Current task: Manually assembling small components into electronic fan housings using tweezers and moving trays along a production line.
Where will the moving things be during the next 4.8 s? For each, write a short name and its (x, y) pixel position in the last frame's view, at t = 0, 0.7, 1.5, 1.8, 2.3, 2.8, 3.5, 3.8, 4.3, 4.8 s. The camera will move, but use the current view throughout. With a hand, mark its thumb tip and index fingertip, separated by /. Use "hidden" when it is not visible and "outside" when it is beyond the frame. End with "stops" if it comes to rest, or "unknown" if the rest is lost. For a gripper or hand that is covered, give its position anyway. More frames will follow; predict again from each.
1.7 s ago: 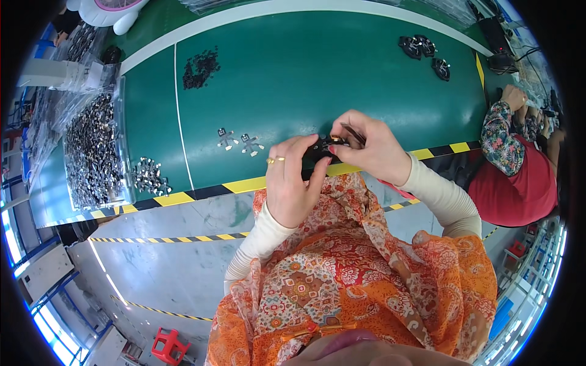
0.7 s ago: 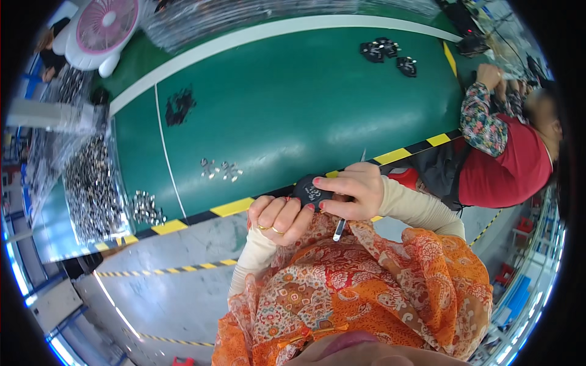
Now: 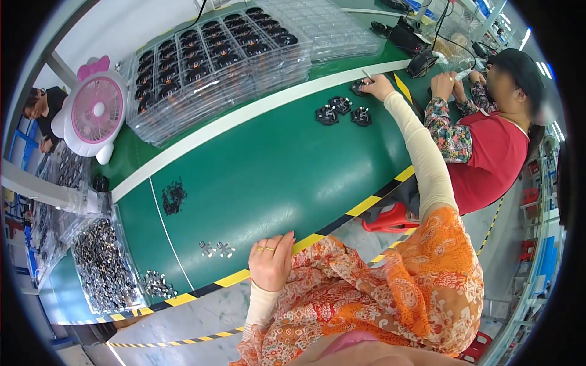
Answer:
black tweezers: (369, 78) hidden hidden hidden hidden (362, 138) hidden hidden hidden hidden
round black housing: (327, 115) (327, 115) (327, 115) (327, 115) (327, 115) (327, 115) (327, 115) (328, 112) (350, 90) hidden
round black housing: (341, 105) (341, 105) (341, 105) (341, 105) (341, 105) (341, 105) (341, 105) (341, 102) (362, 85) hidden
left hand: (289, 241)/(290, 235) (215, 353)/(207, 347) outside/(317, 360) outside (308, 340)/(310, 345) (238, 257)/(239, 250) (238, 257)/(240, 251) (238, 257)/(239, 251) (243, 255)/(245, 251) (146, 140)/(146, 127)
right hand: (360, 90)/(364, 82) (348, 176)/(340, 170) (347, 173)/(339, 167) (346, 176)/(339, 169) (347, 180)/(339, 174) (367, 139)/(360, 125) (350, 111)/(347, 99) (333, 127)/(330, 113) (348, 101)/(349, 89) (263, 49)/(259, 39)

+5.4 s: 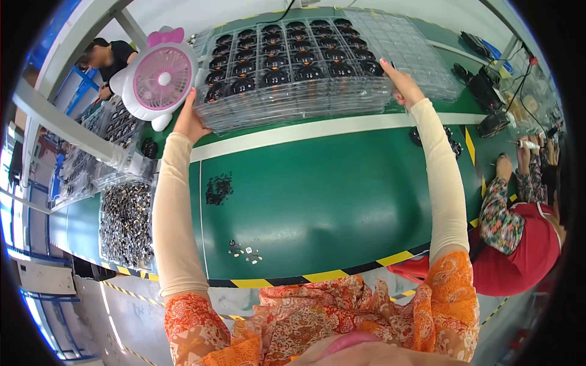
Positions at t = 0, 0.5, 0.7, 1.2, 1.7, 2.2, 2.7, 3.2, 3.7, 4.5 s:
black tweezers: hidden hidden hidden (337, 62) (321, 63) (313, 65) (298, 68) (282, 72) hidden hidden
left hand: (192, 85)/(212, 92) (195, 93)/(212, 102) (196, 91)/(195, 91) (223, 96)/(213, 91) (245, 78)/(238, 72) (254, 90)/(240, 70) (233, 60)/(222, 59) (234, 65)/(218, 60) (229, 70)/(217, 65) (198, 68)/(193, 62)
right hand: (381, 62)/(387, 81) (387, 60)/(388, 80) (386, 56)/(394, 64) (340, 70)/(346, 64) (314, 70)/(324, 61) (310, 73)/(324, 61) (302, 56)/(315, 56) (270, 79)/(283, 64) (266, 64)/(283, 56) (247, 71)/(263, 62)

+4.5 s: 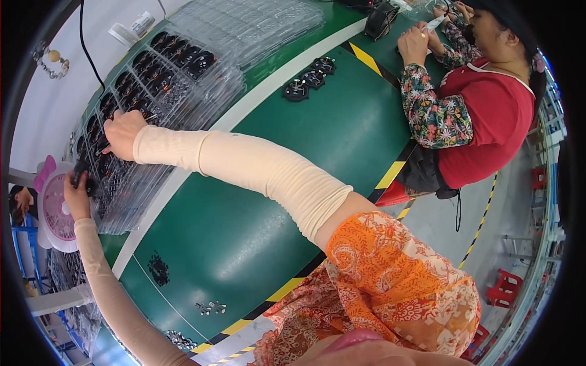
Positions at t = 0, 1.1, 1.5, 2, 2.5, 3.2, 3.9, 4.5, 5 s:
black tweezers: hidden hidden hidden hidden hidden hidden hidden (203, 203) (223, 243)
round black housing: hidden hidden hidden hidden hidden hidden (203, 170) (206, 212) (208, 224)
round black housing: hidden hidden hidden hidden (94, 237) (172, 235) (187, 247) stops
round black housing: hidden hidden hidden (101, 143) (91, 191) (165, 197) (172, 199) (173, 219) (163, 231)
round black housing: hidden hidden hidden (109, 131) (141, 175) (205, 167) (207, 193) stops
left hand: (82, 173)/(76, 171) (100, 161)/(89, 155) (103, 164)/(92, 157) (112, 147)/(96, 141) (111, 185)/(101, 180) (178, 202)/(154, 192) (173, 208)/(167, 206) (178, 215)/(173, 210) (156, 229)/(144, 224)
right hand: (109, 154)/(116, 135) (108, 157)/(116, 135) (106, 158)/(115, 132) (109, 143)/(118, 117) (148, 165)/(151, 152) (198, 150)/(200, 141) (197, 172)/(199, 162) (199, 205)/(188, 200) (214, 245)/(200, 239)

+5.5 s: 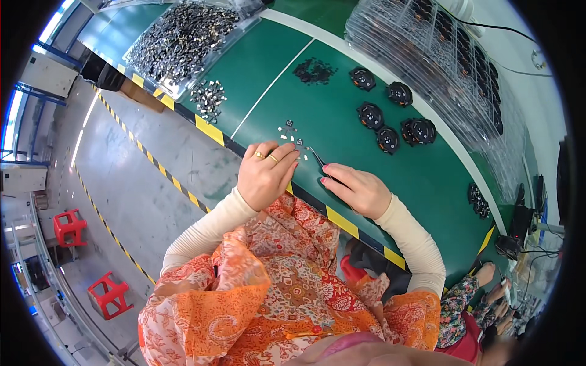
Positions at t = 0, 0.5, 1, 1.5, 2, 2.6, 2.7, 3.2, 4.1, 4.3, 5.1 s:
black tweezers: (321, 163) (416, 144) (404, 200) (393, 210) (392, 208) (368, 224) (363, 227) (430, 204) (370, 195) (329, 180) (413, 198)
round black housing: (387, 139) (387, 139) (358, 195) (352, 196) (352, 196) (351, 196) (354, 194) (435, 196) (440, 201) stops
round black housing: (420, 130) (420, 130) (420, 130) (420, 130) (420, 130) (420, 130) (420, 130) (420, 130) (420, 130) (420, 130) (381, 163)
small flex circuit: (301, 149) (397, 109) (390, 172) (362, 192) (362, 194) hidden hidden hidden hidden hidden hidden
small flex circuit: (287, 130) (287, 130) (287, 130) (287, 130) (287, 130) (287, 130) (287, 130) (287, 130) (287, 130) (306, 150) (404, 162)
left hand: (292, 163)/(296, 153) (365, 166)/(382, 144) (341, 211)/(358, 195) (333, 215)/(344, 207) (333, 214)/(344, 206) (329, 213)/(343, 208) (329, 212)/(344, 208) (330, 212)/(344, 207) (290, 164)/(297, 148) (296, 173)/(303, 158) (355, 179)/(379, 167)
right hand: (336, 191)/(327, 178) (415, 154)/(412, 143) (409, 202)/(408, 192) (396, 207)/(405, 207) (393, 204)/(403, 207) (390, 209)/(394, 197) (371, 220)/(370, 201) (432, 210)/(436, 189) (354, 217)/(360, 198) (331, 212)/(326, 195) (408, 201)/(408, 190)

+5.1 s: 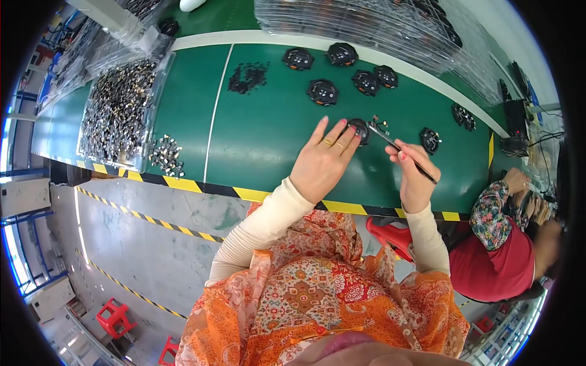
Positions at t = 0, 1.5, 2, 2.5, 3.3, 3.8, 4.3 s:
black tweezers: (403, 153) (382, 163) (391, 159) (345, 198) (329, 148) (318, 118) (354, 61)
round black housing: (429, 140) (429, 140) (429, 140) (429, 140) (474, 149) stops
round black housing: (357, 132) (345, 172) (345, 171) (345, 170) (462, 142) stops
round black housing: (322, 91) (322, 91) (322, 91) (322, 91) (322, 91) (326, 88) (344, 72)
small flex circuit: (378, 125) (354, 168) (357, 166) hidden hidden hidden hidden
left hand: (339, 159)/(357, 138) (324, 193)/(336, 182) (323, 198)/(339, 182) (320, 199)/(340, 184) (316, 190)/(333, 183) (311, 204)/(329, 192) (284, 204)/(296, 190)
right hand: (399, 157)/(395, 147) (379, 159)/(391, 156) (385, 155)/(389, 149) (357, 193)/(347, 175) (457, 154)/(459, 140) (321, 118)/(317, 102) (356, 62)/(354, 52)

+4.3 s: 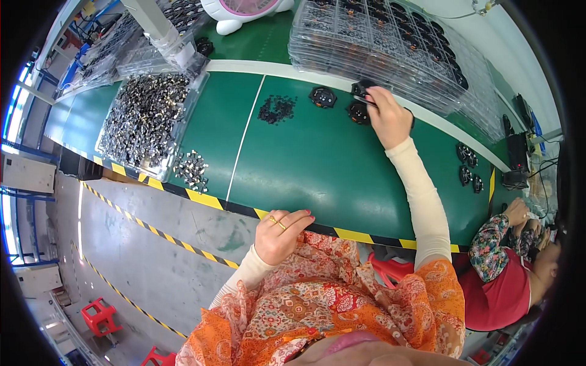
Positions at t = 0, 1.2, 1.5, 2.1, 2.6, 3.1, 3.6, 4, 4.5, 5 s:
black tweezers: (368, 101) hidden hidden hidden (327, 123) (317, 127) (319, 148) (336, 125) (329, 131) (317, 134)
bunch of small flex circuits: (191, 170) (255, 160) (267, 165) (277, 166) (312, 150) (312, 146) (308, 148) (311, 147) (306, 149) (297, 150)
left hand: (296, 230)/(309, 218) (247, 174)/(243, 160) (252, 170)/(255, 163) (252, 150)/(250, 141) (248, 131)/(251, 128) (262, 151)/(265, 140) (276, 172)/(279, 169) (308, 168)/(297, 146) (302, 159)/(292, 139) (291, 158)/(291, 144)
right hand: (370, 102)/(368, 92) (267, 156)/(266, 150) (281, 149)/(273, 142) (286, 161)/(283, 157) (317, 138)/(317, 143) (317, 134)/(310, 128) (321, 150)/(314, 145) (320, 135)/(315, 137) (316, 141)/(311, 144) (306, 144)/(302, 148)

